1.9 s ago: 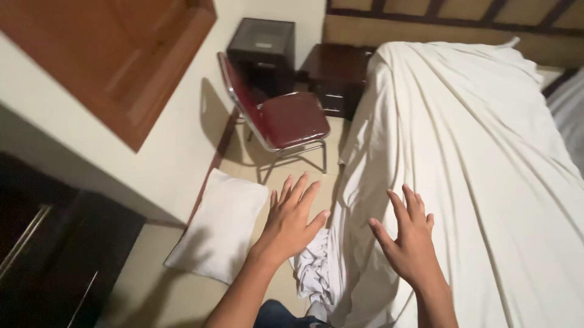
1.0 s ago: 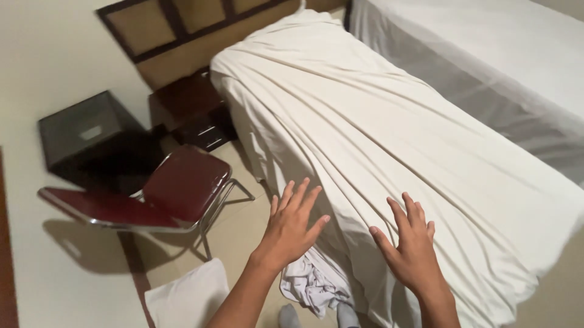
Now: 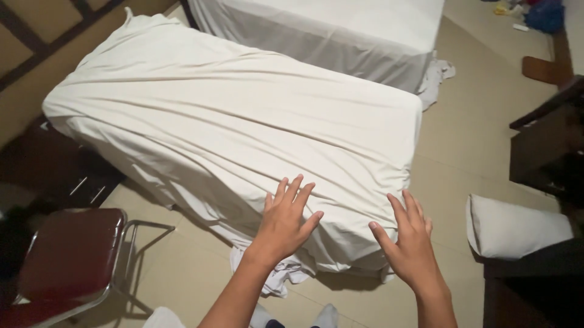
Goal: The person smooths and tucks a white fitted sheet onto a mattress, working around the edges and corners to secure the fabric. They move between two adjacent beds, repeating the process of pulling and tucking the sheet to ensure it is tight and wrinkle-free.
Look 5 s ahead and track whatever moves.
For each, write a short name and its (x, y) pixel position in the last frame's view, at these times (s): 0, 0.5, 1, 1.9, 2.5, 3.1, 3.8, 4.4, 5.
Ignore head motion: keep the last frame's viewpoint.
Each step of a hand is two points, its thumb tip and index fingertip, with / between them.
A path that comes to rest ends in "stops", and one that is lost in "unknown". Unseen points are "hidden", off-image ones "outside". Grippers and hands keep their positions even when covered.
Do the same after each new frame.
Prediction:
white bed sheet: (233, 123) (233, 123) (233, 123) (233, 123) (276, 135) (262, 144) (268, 150) (280, 156) (286, 161)
left hand: (320, 214)/(311, 184) (374, 217)/(365, 188) (369, 197)/(362, 171) (345, 195)/(344, 182) (338, 195)/(337, 194) (337, 202)/(336, 197) (346, 220)/(347, 210) (365, 233)/(363, 229) (377, 240)/(376, 236)
right hand: (372, 225)/(390, 197) (427, 232)/(446, 207) (422, 210)/(440, 188) (364, 203)/(372, 191) (362, 201)/(363, 200) (363, 204)/(362, 204) (374, 229)/(374, 223) (390, 241)/(393, 242) (396, 243)/(398, 242)

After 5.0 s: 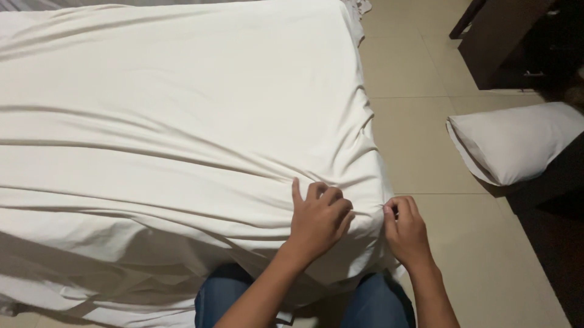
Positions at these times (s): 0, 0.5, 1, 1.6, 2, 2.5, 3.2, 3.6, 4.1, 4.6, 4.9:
white bed sheet: (73, 114) (93, 107) (72, 99) (34, 101) (27, 106) (32, 108) (31, 113) (30, 111) (40, 108) (23, 115) (36, 115)
left hand: (352, 215)/(347, 210) (354, 222)/(352, 216) (321, 222)/(316, 206) (275, 221)/(271, 203) (268, 220)/(263, 218) (246, 220)/(244, 208) (214, 212)/(215, 196) (206, 218)/(207, 211) (201, 233)/(198, 230) (242, 199)/(235, 181) (298, 198)/(288, 168)
right hand: (387, 208)/(389, 206) (385, 230)/(389, 226) (336, 226)/(338, 214) (339, 228)/(343, 223) (301, 224)/(302, 215) (282, 232)/(285, 207) (258, 233)/(259, 207) (262, 221)/(261, 216) (253, 224)/(255, 218) (295, 186)/(296, 160) (313, 190)/(321, 161)

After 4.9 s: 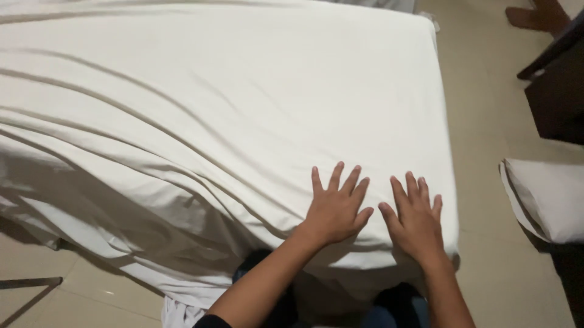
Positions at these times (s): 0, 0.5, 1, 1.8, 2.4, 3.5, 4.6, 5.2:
white bed sheet: (137, 73) (137, 73) (161, 67) stops
left hand: (370, 211)/(364, 179) (368, 217)/(361, 182) (366, 217)/(358, 182) (413, 142)/(380, 82) unknown
right hand: (381, 206)/(394, 179) (379, 207)/(393, 181) (377, 207)/(390, 180) (486, 157)/(512, 96) outside unknown

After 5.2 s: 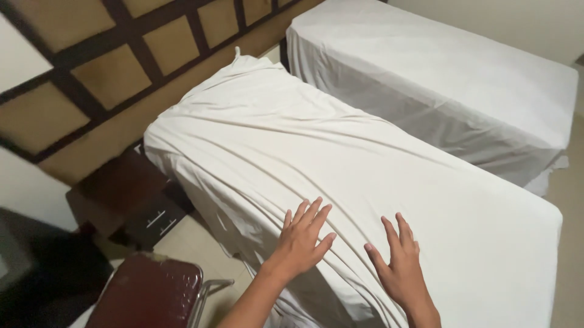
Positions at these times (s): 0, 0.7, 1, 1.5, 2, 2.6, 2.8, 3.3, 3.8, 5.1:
left hand: (332, 236)/(327, 206) (286, 205)/(287, 179) (278, 197)/(281, 176) (286, 177)/(284, 156) (285, 176)/(283, 154) (245, 139)/(248, 121) (238, 131)/(241, 113) (237, 128)/(241, 111) (228, 136)/(232, 117) (245, 149)/(254, 136)
right hand: (368, 246)/(384, 220) (318, 221)/(338, 200) (314, 212)/(333, 192) (321, 189)/(337, 167) (320, 185)/(334, 164) (274, 148)/(291, 130) (267, 139)/(284, 123) (276, 145)/(295, 129) (268, 157)/(289, 142) (261, 160)/(280, 149)

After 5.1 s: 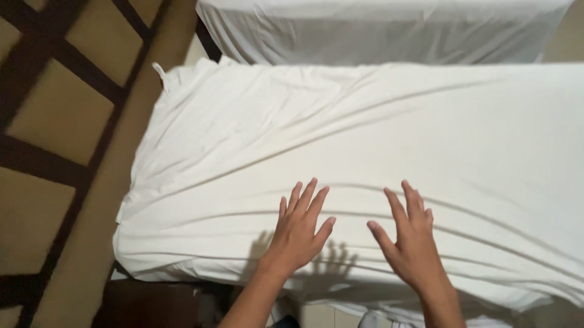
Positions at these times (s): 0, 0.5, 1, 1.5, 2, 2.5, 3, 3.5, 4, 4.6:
white bed sheet: (411, 173) (411, 173) (411, 173) (411, 173) (411, 173) (388, 165) (400, 172) (414, 169) (430, 191) (428, 194)
left hand: (332, 221)/(325, 189) (335, 244)/(331, 216) (318, 293)/(312, 263) (326, 295)/(322, 267) (330, 260)/(325, 238) (332, 242)/(328, 241) (324, 259)/(321, 259) (370, 271)/(372, 256) (375, 282)/(378, 277) (361, 267)/(366, 262)
right hand: (371, 224)/(388, 191) (366, 247)/(381, 221) (359, 298)/(378, 268) (370, 302)/(388, 273) (359, 258)/(372, 235) (359, 239)/(362, 238) (360, 260)/(362, 259) (401, 270)/(400, 258) (405, 279)/(409, 279) (398, 278)/(403, 275)

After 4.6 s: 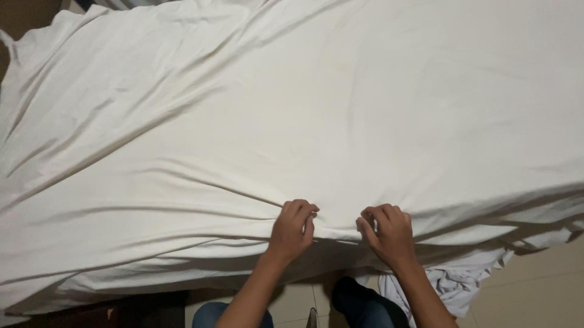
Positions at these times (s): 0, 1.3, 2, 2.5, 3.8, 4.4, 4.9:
white bed sheet: (379, 114) (337, 114) (325, 113) (308, 115) (275, 138) (277, 133) (279, 129)
left hand: (310, 219)/(316, 211) (269, 249)/(270, 248) (266, 243)/(250, 202) (256, 253)/(246, 224) (216, 281)/(213, 281) (190, 226)/(179, 204) (201, 227)/(186, 201)
right hand: (360, 220)/(366, 215) (310, 246)/(303, 241) (279, 233)/(284, 197) (279, 231)/(287, 195) (241, 282)/(237, 276) (243, 211)/(240, 185) (242, 212)/(241, 185)

